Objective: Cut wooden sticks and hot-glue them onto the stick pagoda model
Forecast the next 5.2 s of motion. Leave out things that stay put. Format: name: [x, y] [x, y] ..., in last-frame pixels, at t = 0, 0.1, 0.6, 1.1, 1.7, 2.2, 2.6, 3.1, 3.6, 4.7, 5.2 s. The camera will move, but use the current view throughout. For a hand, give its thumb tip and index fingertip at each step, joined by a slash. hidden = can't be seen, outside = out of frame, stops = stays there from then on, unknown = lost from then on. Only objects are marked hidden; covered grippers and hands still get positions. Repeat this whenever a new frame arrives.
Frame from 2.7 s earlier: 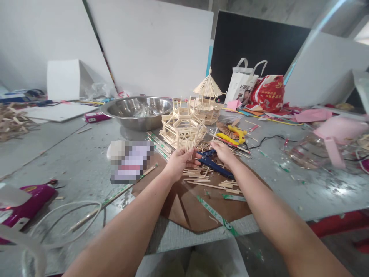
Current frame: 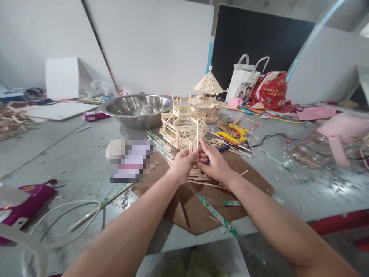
bundle of short wooden sticks: [193, 148] [193, 149] [192, 148] [187, 145] [184, 142] [187, 143] [188, 143] [189, 144] [191, 145] stops
long wooden stick: [197, 140] [197, 140] [197, 141] [195, 133] [192, 130] [199, 133] [203, 135] [205, 136] [203, 135] [199, 136] [198, 137]
blue cutting pliers: [208, 161] [208, 161] [208, 161] [209, 158] [218, 138] [205, 147] [203, 148] [204, 147] [202, 145] [198, 146] [199, 144]
left hand: [201, 150]/[204, 149] [201, 150]/[204, 149] [200, 150]/[201, 151] [192, 148]/[192, 151] [185, 145]/[186, 151] [185, 148]/[188, 141] [187, 149]/[191, 144] [189, 151]/[193, 145] [189, 151]/[192, 145] [189, 152]/[190, 153] [192, 150]/[192, 153]
right hand: [197, 164]/[201, 137] [198, 163]/[201, 136] [196, 165]/[199, 137] [212, 173]/[210, 147] [222, 150]/[223, 136] [211, 159]/[208, 144] [209, 160]/[207, 146] [209, 157]/[210, 150] [203, 150]/[210, 153] [200, 150]/[209, 154] [203, 142]/[211, 152]

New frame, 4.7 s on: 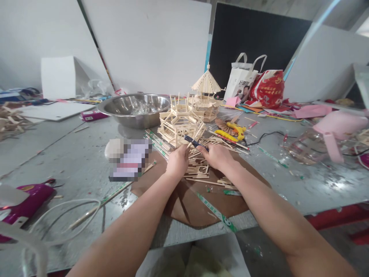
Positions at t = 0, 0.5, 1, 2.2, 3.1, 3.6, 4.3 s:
bundle of short wooden sticks: [189, 146] [191, 145] hidden hidden hidden [205, 158] [175, 117]
blue cutting pliers: [196, 144] [197, 143] [221, 156] [222, 156] [238, 155] [227, 160] [221, 158]
left hand: [187, 151]/[188, 151] [190, 148]/[190, 151] [206, 159]/[206, 161] [202, 149]/[202, 154] [222, 175]/[224, 177] [204, 160]/[206, 161] [180, 120]/[181, 126]
right hand: [198, 148]/[207, 152] [201, 141]/[209, 151] [214, 146]/[224, 162] [214, 143]/[219, 161] [237, 160]/[244, 164] [223, 168]/[229, 156] [201, 122]/[196, 117]

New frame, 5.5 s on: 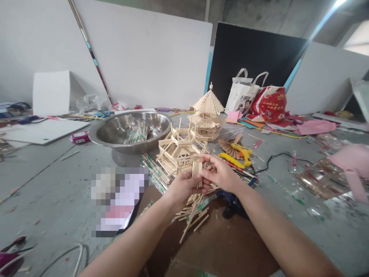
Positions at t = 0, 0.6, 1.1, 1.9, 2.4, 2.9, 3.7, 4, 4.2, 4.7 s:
bundle of short wooden sticks: [197, 171] [195, 168] [184, 150] [210, 184] [203, 179] stops
yellow hot glue gun: [243, 153] [243, 153] [243, 153] [245, 149] [244, 131] [233, 137] [216, 145] stops
left hand: [205, 175]/[206, 175] [203, 171]/[207, 173] [194, 156]/[192, 164] [215, 188]/[214, 198] [211, 182]/[211, 186] [207, 180]/[209, 191] stops
right hand: [201, 173]/[198, 158] [200, 183]/[195, 156] [219, 155]/[222, 135] [243, 155]/[245, 155] [237, 143]/[235, 138] unknown

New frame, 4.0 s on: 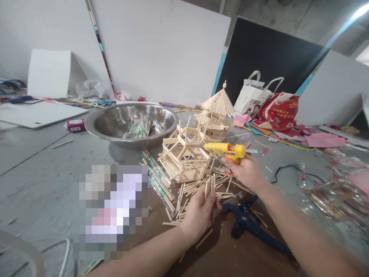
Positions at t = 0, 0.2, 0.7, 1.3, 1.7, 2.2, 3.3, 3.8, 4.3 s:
yellow hot glue gun: [228, 150] [228, 150] [228, 151] [231, 153] [234, 154] [237, 158] [244, 163] [264, 150] hidden
left hand: [217, 191]/[219, 197] [217, 191]/[218, 200] [217, 191]/[218, 200] [218, 191]/[217, 200] [217, 190]/[218, 199] [217, 191]/[218, 199] [218, 191]/[218, 199] [217, 191]/[218, 199] [215, 186]/[215, 189]
right hand: [224, 159]/[223, 156] [224, 159]/[222, 156] [224, 160]/[222, 157] [227, 162]/[225, 161] [230, 163]/[228, 162] [233, 166]/[231, 164] [239, 173]/[236, 172] [259, 153]/[254, 158] unknown

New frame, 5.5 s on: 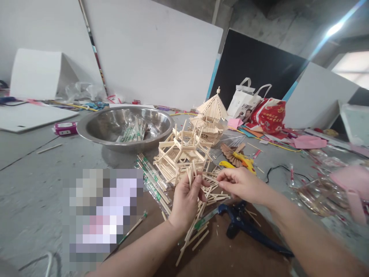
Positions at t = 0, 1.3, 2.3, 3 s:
bundle of short wooden sticks: [192, 175] [205, 185] stops
short wooden stick: [211, 178] [201, 156] stops
left hand: [202, 177]/[202, 176] [210, 192]/[213, 198] stops
right hand: [221, 183]/[219, 186] [208, 159]/[204, 157] stops

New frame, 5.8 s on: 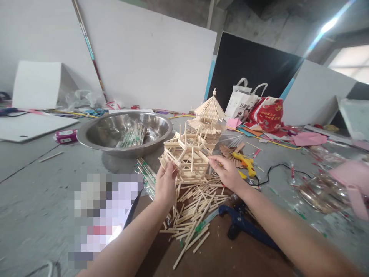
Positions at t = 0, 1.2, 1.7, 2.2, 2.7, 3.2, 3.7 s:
bundle of short wooden sticks: [165, 163] [207, 188] [205, 186] [214, 194] stops
yellow hot glue gun: [245, 162] [245, 161] [245, 161] [249, 156] [240, 147] [223, 154] [219, 154]
left hand: [173, 163]/[173, 164] [213, 192]/[216, 197] [212, 193]/[214, 195] [221, 202]/[211, 213] [216, 199]/[214, 212] stops
right hand: [211, 162]/[206, 161] [247, 169]/[247, 169] [248, 168]/[253, 172] [248, 163]/[249, 163] [241, 161]/[232, 159] [218, 171]/[217, 169] [214, 166]/[218, 171]

